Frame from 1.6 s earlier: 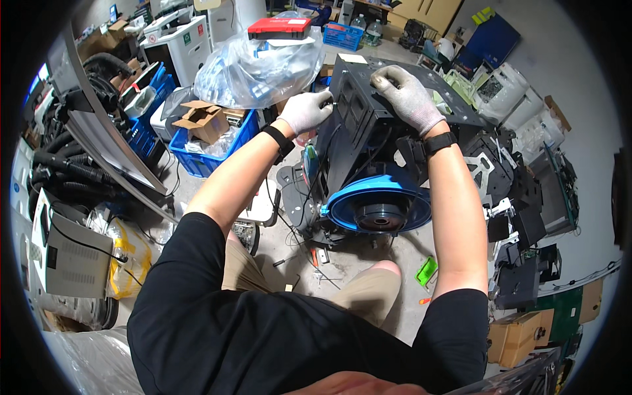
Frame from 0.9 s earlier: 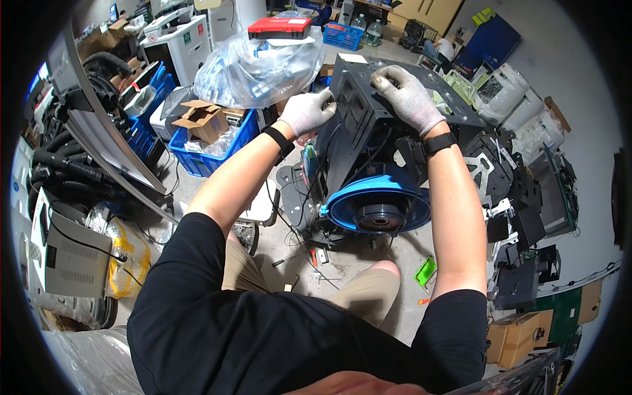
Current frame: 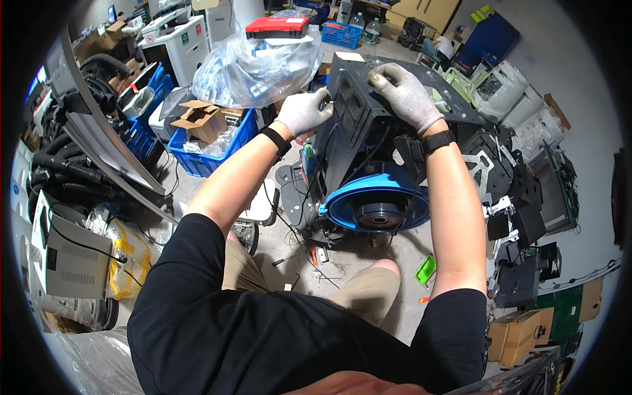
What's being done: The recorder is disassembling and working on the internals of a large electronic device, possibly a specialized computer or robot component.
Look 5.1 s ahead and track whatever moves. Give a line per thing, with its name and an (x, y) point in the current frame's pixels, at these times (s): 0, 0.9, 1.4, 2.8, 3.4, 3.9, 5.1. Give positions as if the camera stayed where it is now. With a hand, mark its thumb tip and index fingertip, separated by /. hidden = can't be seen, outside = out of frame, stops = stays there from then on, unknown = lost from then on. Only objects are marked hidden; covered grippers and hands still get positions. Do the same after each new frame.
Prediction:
left hand: (330, 107)/(325, 101) (331, 107)/(326, 102) (331, 106)/(326, 102) (332, 105)/(326, 103) (278, 143)/(272, 142) (251, 139)/(245, 142) (334, 77)/(336, 68)

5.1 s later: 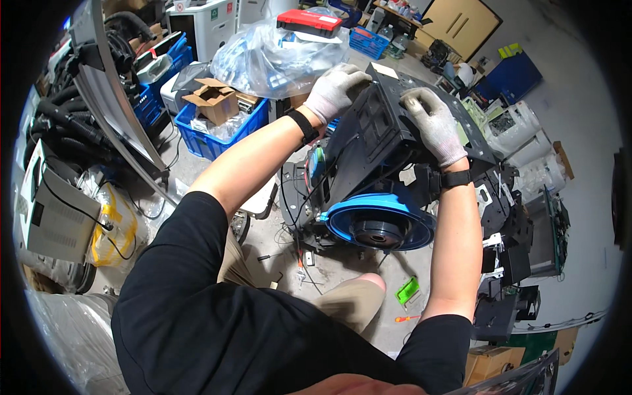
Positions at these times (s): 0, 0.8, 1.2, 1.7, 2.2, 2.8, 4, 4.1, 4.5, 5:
long black hex key: hidden hidden (371, 81) (371, 82) hidden hidden hidden (361, 103) (363, 108) (398, 94)
left hand: (364, 87)/(368, 79) (359, 88)/(371, 81) (359, 86)/(370, 80) (363, 87)/(370, 80) (368, 82)/(369, 82) (370, 85)/(367, 78) (360, 89)/(359, 93) (362, 86)/(364, 98) (363, 83)/(364, 92) (404, 76)/(403, 73)

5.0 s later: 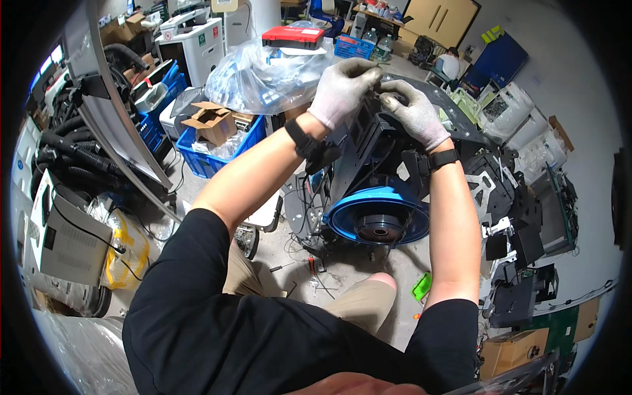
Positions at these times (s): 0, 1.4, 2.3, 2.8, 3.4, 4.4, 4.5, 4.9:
long black hex key: (375, 91) (394, 72) stops
left hand: (377, 73)/(378, 71) (351, 79)/(347, 79) stops
right hand: (381, 97)/(379, 91) (395, 83)/(396, 89) (396, 80)/(398, 87) (398, 79)/(403, 81) (394, 80)/(399, 80) (397, 82)/(400, 89) stops

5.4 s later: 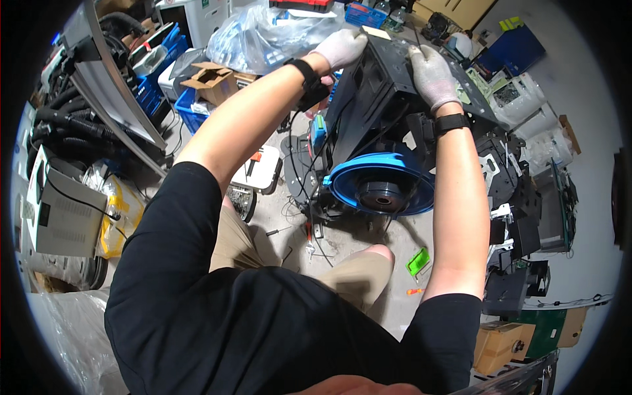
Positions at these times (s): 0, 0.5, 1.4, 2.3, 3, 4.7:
left hand: (369, 38)/(360, 43) (362, 40)/(360, 48) (365, 35)/(357, 39) (362, 36)/(354, 46) (367, 40)/(360, 46) (325, 130)/(318, 116)
right hand: (413, 45)/(416, 53) (414, 45)/(419, 45) (414, 45)/(422, 44) (415, 45)/(421, 45) (416, 44)/(422, 44) (435, 42)/(416, 47)

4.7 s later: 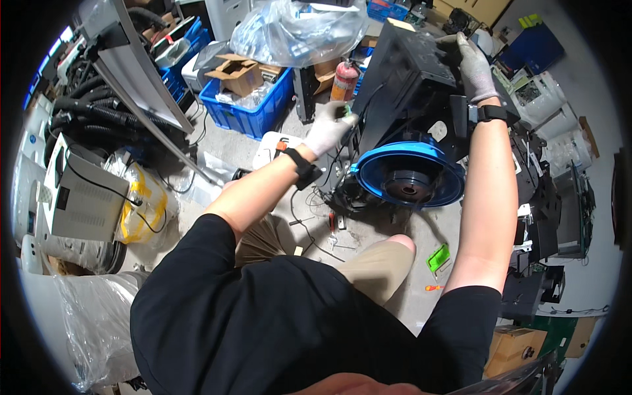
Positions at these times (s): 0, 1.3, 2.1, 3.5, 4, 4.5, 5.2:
black rectangular cover panel: (415, 71) (313, 99) (331, 191) hidden hidden hidden hidden
left hand: (353, 119)/(345, 106) (317, 125)/(311, 108) (312, 188)/(330, 175) (361, 201)/(366, 207) (354, 190)/(361, 197) (374, 124)/(369, 96) (384, 132)/(370, 116)
right hand: (458, 35)/(439, 39) (460, 46)/(442, 52) (373, 193)/(370, 183) (482, 250)/(474, 251) (456, 262)/(448, 256) (466, 246)/(456, 240) (441, 222)/(438, 212)

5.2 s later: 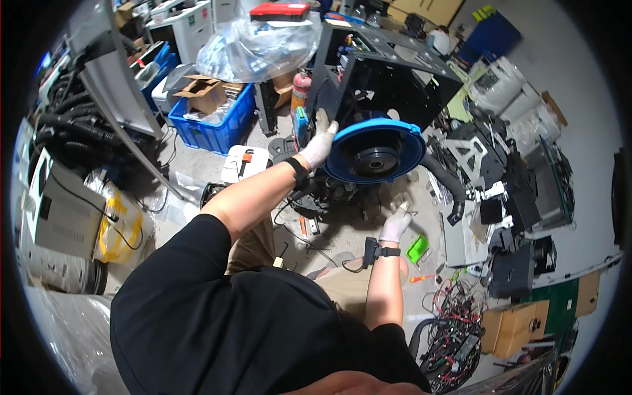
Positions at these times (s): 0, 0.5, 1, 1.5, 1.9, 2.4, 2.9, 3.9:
long black hex key: (407, 211) (404, 182) (396, 135) (376, 59) (389, 49) (351, 91) (372, 81) (319, 140)
left hand: (335, 121)/(322, 111) (341, 146)/(334, 130) (331, 152)/(335, 143) (320, 143)/(325, 137) (312, 136)/(317, 131) (307, 136)/(311, 130) (325, 149)/(327, 138) (308, 148)/(314, 150)
right hand: (407, 202)/(404, 194) (412, 195)/(406, 188) (420, 193)/(419, 196) (380, 43)/(381, 45) (398, 37)/(398, 34) (368, 70)/(367, 71) (380, 69)/(382, 69) (373, 62)/(375, 66)

